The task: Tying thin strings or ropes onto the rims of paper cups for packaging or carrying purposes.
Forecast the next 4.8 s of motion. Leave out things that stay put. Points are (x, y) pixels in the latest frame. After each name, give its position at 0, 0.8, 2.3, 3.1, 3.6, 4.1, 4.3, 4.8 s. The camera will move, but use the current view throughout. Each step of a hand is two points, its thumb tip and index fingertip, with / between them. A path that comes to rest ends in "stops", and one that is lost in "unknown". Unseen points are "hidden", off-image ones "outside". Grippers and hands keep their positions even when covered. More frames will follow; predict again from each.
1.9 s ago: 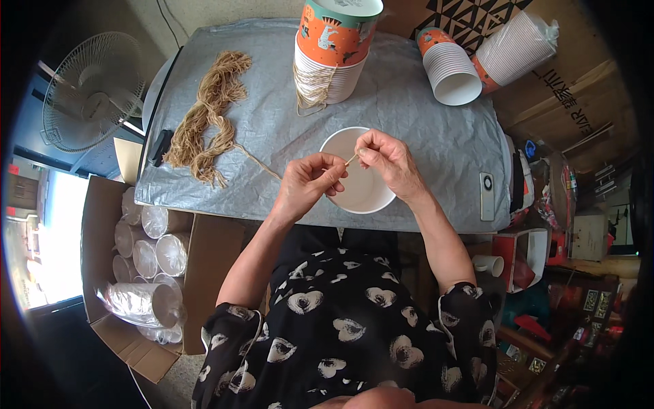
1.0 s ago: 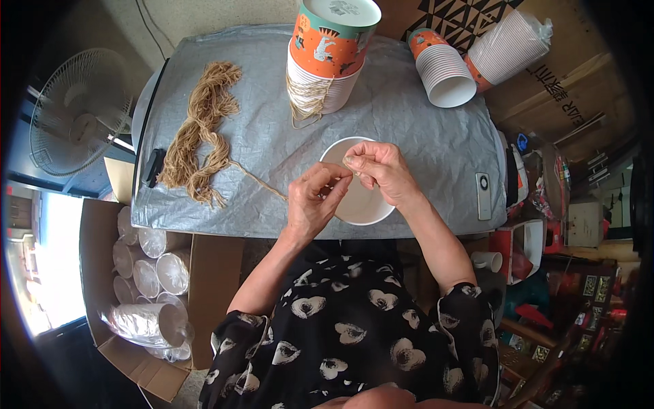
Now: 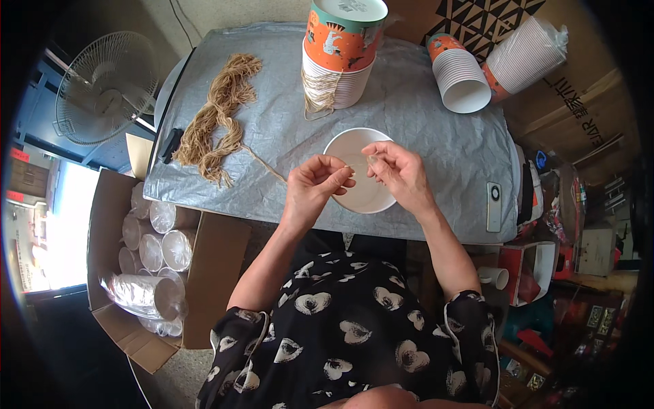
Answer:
piece of jute twine: (362, 167) (362, 174) (369, 183) (372, 182) (368, 181) (370, 179) (368, 176) (380, 173)
left hand: (346, 170)/(346, 167) (353, 175)/(355, 172) (362, 186)/(360, 183) (364, 185)/(360, 184) (363, 184)/(360, 182) (358, 185)/(361, 163) (361, 182)/(365, 172) (362, 188)/(358, 188)
right hand: (369, 161)/(365, 158) (366, 179)/(366, 174) (372, 183)/(370, 182) (375, 178)/(372, 177) (374, 177)/(370, 178) (380, 168)/(375, 170) (375, 169)/(371, 172) (401, 164)/(400, 164)

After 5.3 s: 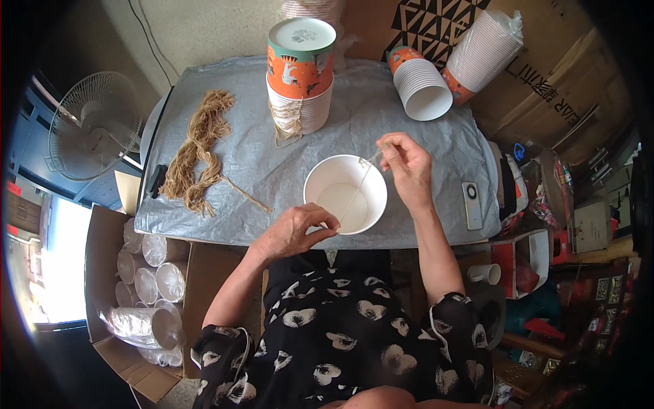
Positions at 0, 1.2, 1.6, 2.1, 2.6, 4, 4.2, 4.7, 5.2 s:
orange Halloween paper bucket: (345, 195) (394, 97) (381, 59) (344, 11) (302, 28) (300, 60) stops
piece of jute twine: (368, 170) (340, 133) (314, 108) (279, 64) (267, 64) (295, 108) (296, 109) (287, 107) (284, 108)
left hand: (333, 233)/(334, 227) (260, 77)/(274, 60) (318, 97)/(335, 104) (237, 36)/(254, 29) (252, 50)/(259, 45) (265, 94)/(274, 94) (267, 96)/(275, 96) (254, 81)/(262, 74) (247, 91)/(264, 82)
right hand: (384, 144)/(380, 147) (446, 113)/(434, 80) (436, 61)/(417, 19) outside (302, 10)/outside (286, 51)/(288, 15) (285, 55)/(289, 17) (287, 59)/(288, 21) (282, 60)/(282, 21)

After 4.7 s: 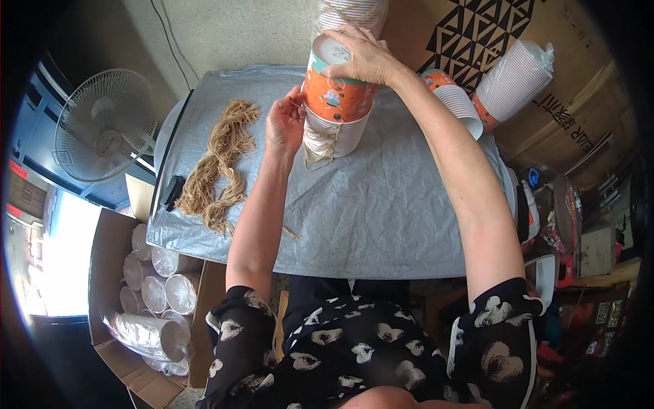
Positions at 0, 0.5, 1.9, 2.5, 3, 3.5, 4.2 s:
orange Halloween paper bucket: (468, 128) (468, 128) (451, 134) (452, 130) (458, 134) (469, 148) (364, 200)
left hand: (287, 97)/(295, 89) (280, 109)/(299, 100) (343, 201)/(340, 199) (345, 201)/(342, 199) (344, 202)/(342, 199) (342, 199)/(340, 197) (323, 266)/(321, 252)
right hand: (326, 77)/(327, 34) (320, 78)/(321, 34) (443, 117)/(441, 121) (436, 119)/(441, 125) (458, 119)/(460, 126) (475, 146)/(476, 152) (359, 233)/(363, 224)

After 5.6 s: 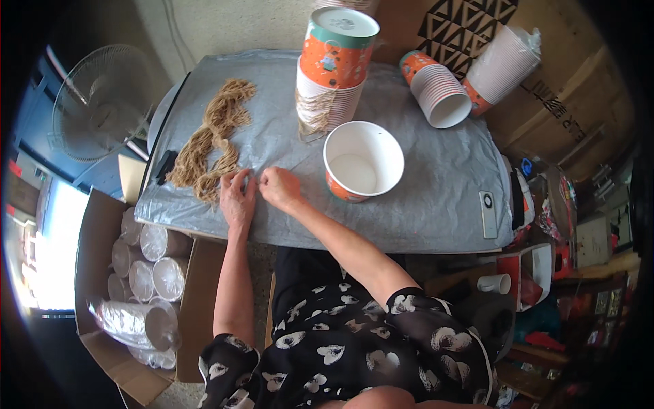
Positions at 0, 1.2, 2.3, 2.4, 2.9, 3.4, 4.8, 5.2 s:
orange Halloween paper bucket: (363, 162) (363, 162) (363, 162) (363, 162) (363, 162) (363, 162) (363, 162) (363, 192)
piece of jute twine: (255, 182) (417, 215) (385, 239) (381, 236) (376, 242) (374, 248) (405, 238) (399, 237)
left hand: (253, 180)/(247, 171) (246, 181)/(240, 171) (376, 246)/(375, 246) (368, 244)/(366, 245) (365, 247)/(363, 242) (365, 246)/(358, 248) (348, 204)/(351, 194) (335, 241)/(348, 229)
right hand: (260, 183)/(264, 184) (438, 217)/(434, 218) (407, 228)/(400, 224) (401, 226)/(394, 224) (376, 246)/(374, 234) (377, 251)/(378, 247) (410, 236)/(409, 237) (402, 236)/(404, 233)

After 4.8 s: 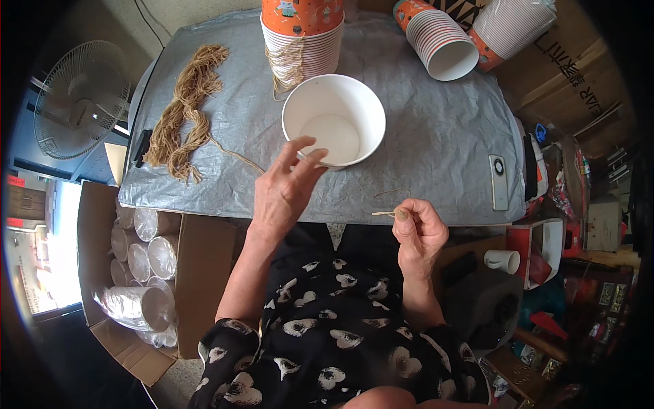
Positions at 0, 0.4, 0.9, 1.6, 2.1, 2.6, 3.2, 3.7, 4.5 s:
orange Halloween paper bucket: (333, 122) (337, 156) (331, 176) (333, 213) (329, 218) (333, 218) (320, 139) (320, 140) (331, 161)
piece of jute twine: (391, 212) (383, 211) (413, 191) (344, 157) (326, 169) (328, 172) (366, 173) (354, 191) (351, 197)
left hand: (323, 171)/(324, 158) (312, 214)/(324, 200) (318, 209)/(316, 201) (325, 201)/(328, 189) (314, 206)/(319, 197) (319, 204)/(320, 203) (316, 193)/(327, 176) (342, 198)/(339, 189) (324, 220)/(329, 213)
right hand: (398, 210)/(397, 210) (387, 210)/(390, 206) (425, 197)/(426, 189) (347, 157)/(353, 157) (327, 169)/(333, 169) (333, 174)/(337, 173) (372, 174)/(372, 171) (358, 191)/(361, 187) (359, 190)/(361, 192)

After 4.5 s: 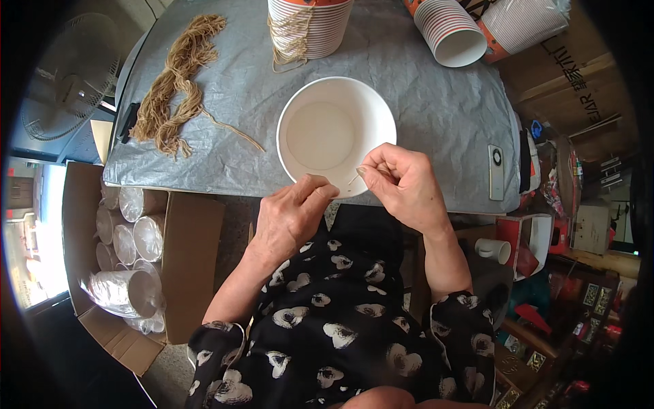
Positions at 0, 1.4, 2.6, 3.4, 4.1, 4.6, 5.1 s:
orange Halloween paper bucket: (336, 137) (339, 145) (310, 116) stops
piece of jute twine: (357, 176) (352, 193) (352, 192) (376, 183) (367, 173) (356, 175) (354, 168)
left hand: (325, 200)/(331, 192) (327, 210)/(341, 195) (296, 171)/(313, 160) (364, 182)/(362, 188) (354, 180)/(356, 173) (347, 178)/(349, 172) (338, 170)/(339, 166)
right hand: (365, 170)/(367, 172) (358, 185)/(363, 186) (356, 202)/(355, 201) (388, 185)/(386, 185) (380, 167)/(376, 167) (365, 171)/(361, 174) (354, 188)/(360, 173)

